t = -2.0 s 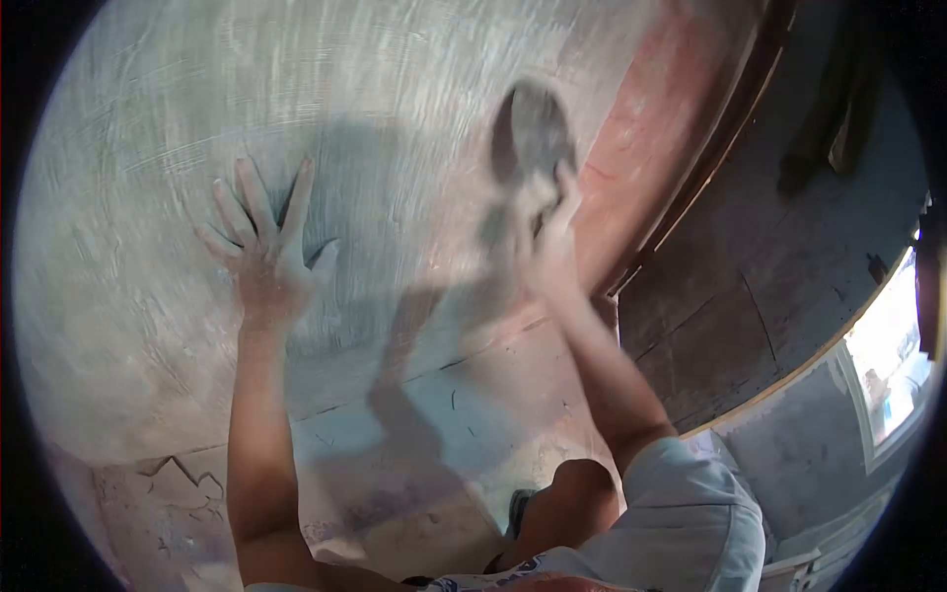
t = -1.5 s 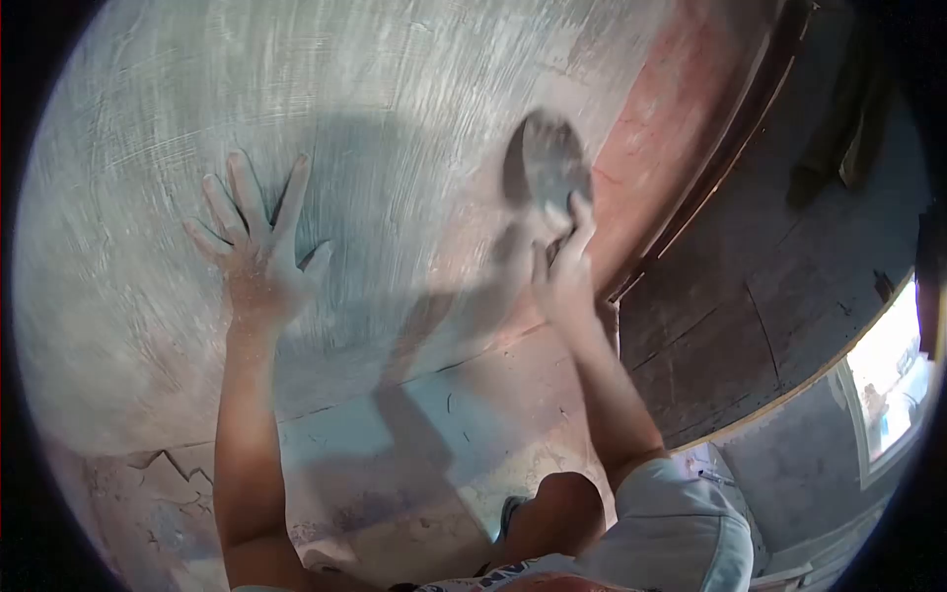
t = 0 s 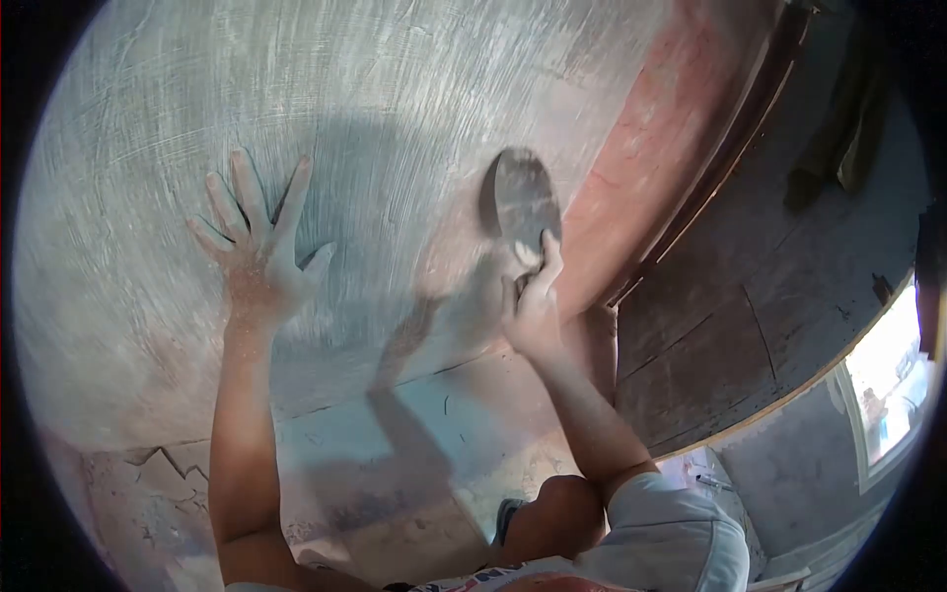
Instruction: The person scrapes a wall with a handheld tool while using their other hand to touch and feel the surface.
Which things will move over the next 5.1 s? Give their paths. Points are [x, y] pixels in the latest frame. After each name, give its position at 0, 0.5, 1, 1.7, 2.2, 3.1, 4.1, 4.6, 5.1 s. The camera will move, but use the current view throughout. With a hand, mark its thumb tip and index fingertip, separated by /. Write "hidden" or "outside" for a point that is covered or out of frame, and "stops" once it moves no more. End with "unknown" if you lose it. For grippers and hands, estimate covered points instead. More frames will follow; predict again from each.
oval metal trowel: [527, 206] [530, 197] [534, 194] [600, 86] [583, 89] [559, 131] [560, 121] [546, 172] [542, 168]
right hand: [513, 274]/[556, 236] [512, 267]/[560, 227] [523, 263]/[567, 220] [590, 161]/[634, 116] [565, 181]/[600, 139] [553, 201]/[598, 159] [549, 201]/[591, 159] [536, 233]/[587, 192] [534, 245]/[578, 199]

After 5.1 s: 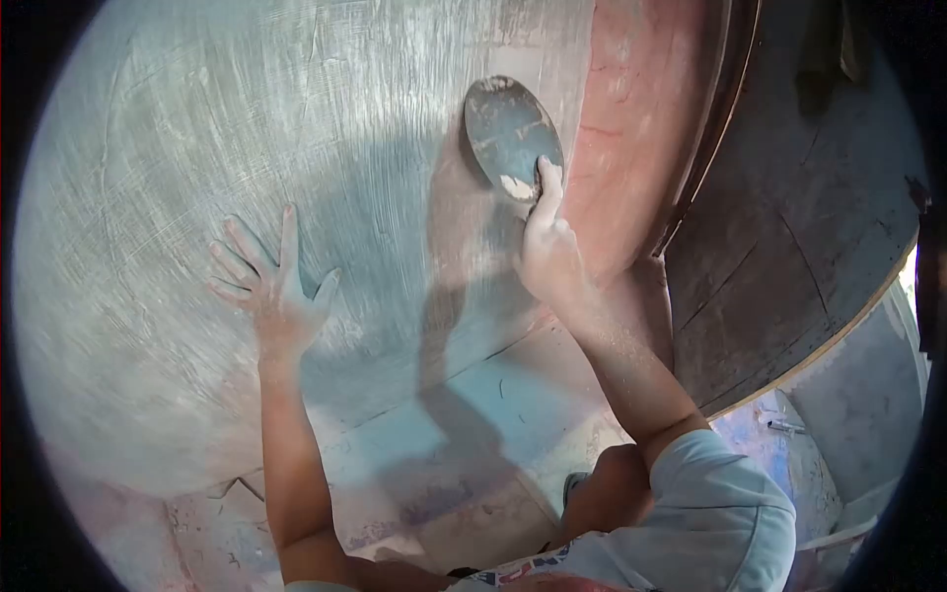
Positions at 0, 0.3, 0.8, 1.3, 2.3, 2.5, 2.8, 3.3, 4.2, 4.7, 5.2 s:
oval metal trowel: [512, 141] [513, 159] [533, 116] [527, 69] [524, 159] [529, 131] [519, 179] [521, 115] [514, 129] [526, 92] [532, 103]
right hand: [527, 219]/[556, 161] [525, 234]/[558, 183] [542, 189]/[575, 134] [529, 147]/[567, 92] [535, 230]/[565, 178] [542, 206]/[571, 149] [526, 238]/[563, 188] [531, 206]/[561, 152] [529, 209]/[555, 156] [531, 172]/[570, 119] [535, 180]/[571, 126]

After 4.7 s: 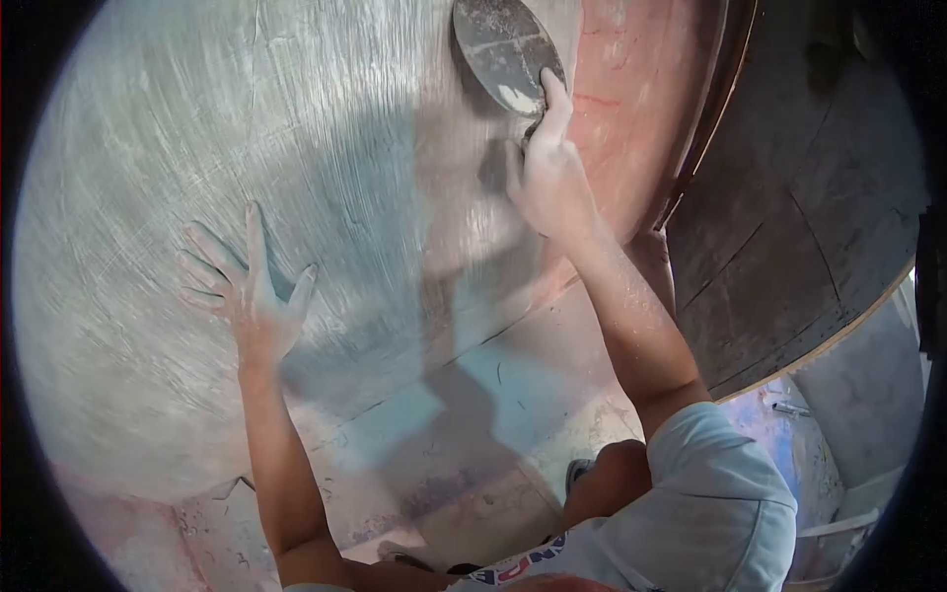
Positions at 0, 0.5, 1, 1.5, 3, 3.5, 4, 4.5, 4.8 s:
oval metal trowel: [507, 56] [515, 69] [520, 83] [517, 140] [522, 77] [536, 80] [536, 128] [536, 160] [550, 58]
right hand: [518, 146]/[560, 84] [522, 155]/[562, 92] [527, 164]/[564, 101] [532, 203]/[559, 154] [524, 165]/[564, 105] [540, 160]/[579, 103] [547, 201]/[580, 147] [546, 226]/[584, 183] [551, 148]/[595, 101]

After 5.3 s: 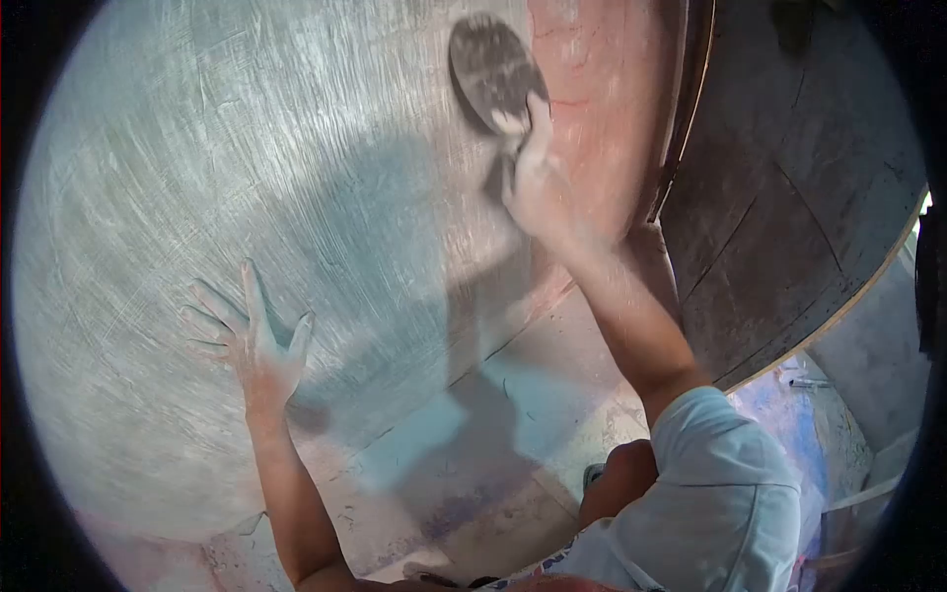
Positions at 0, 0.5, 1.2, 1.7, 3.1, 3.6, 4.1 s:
oval metal trowel: [499, 77] [495, 90] [504, 139] [508, 116] [486, 90] [485, 77] [493, 110]
right hand: [520, 160]/[541, 103] [510, 167]/[538, 113] [523, 215]/[552, 159] [529, 191]/[555, 131] [500, 171]/[536, 108] [498, 171]/[536, 109] [506, 197]/[537, 137]

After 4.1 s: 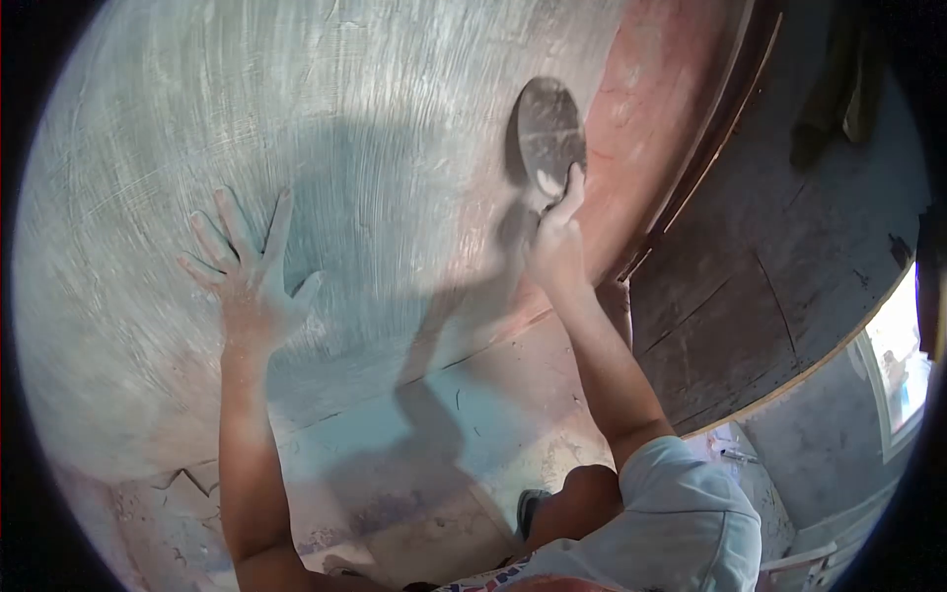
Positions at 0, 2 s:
oval metal trowel: [550, 141] [480, 137]
right hand: [534, 219]/[580, 176] [482, 204]/[513, 169]

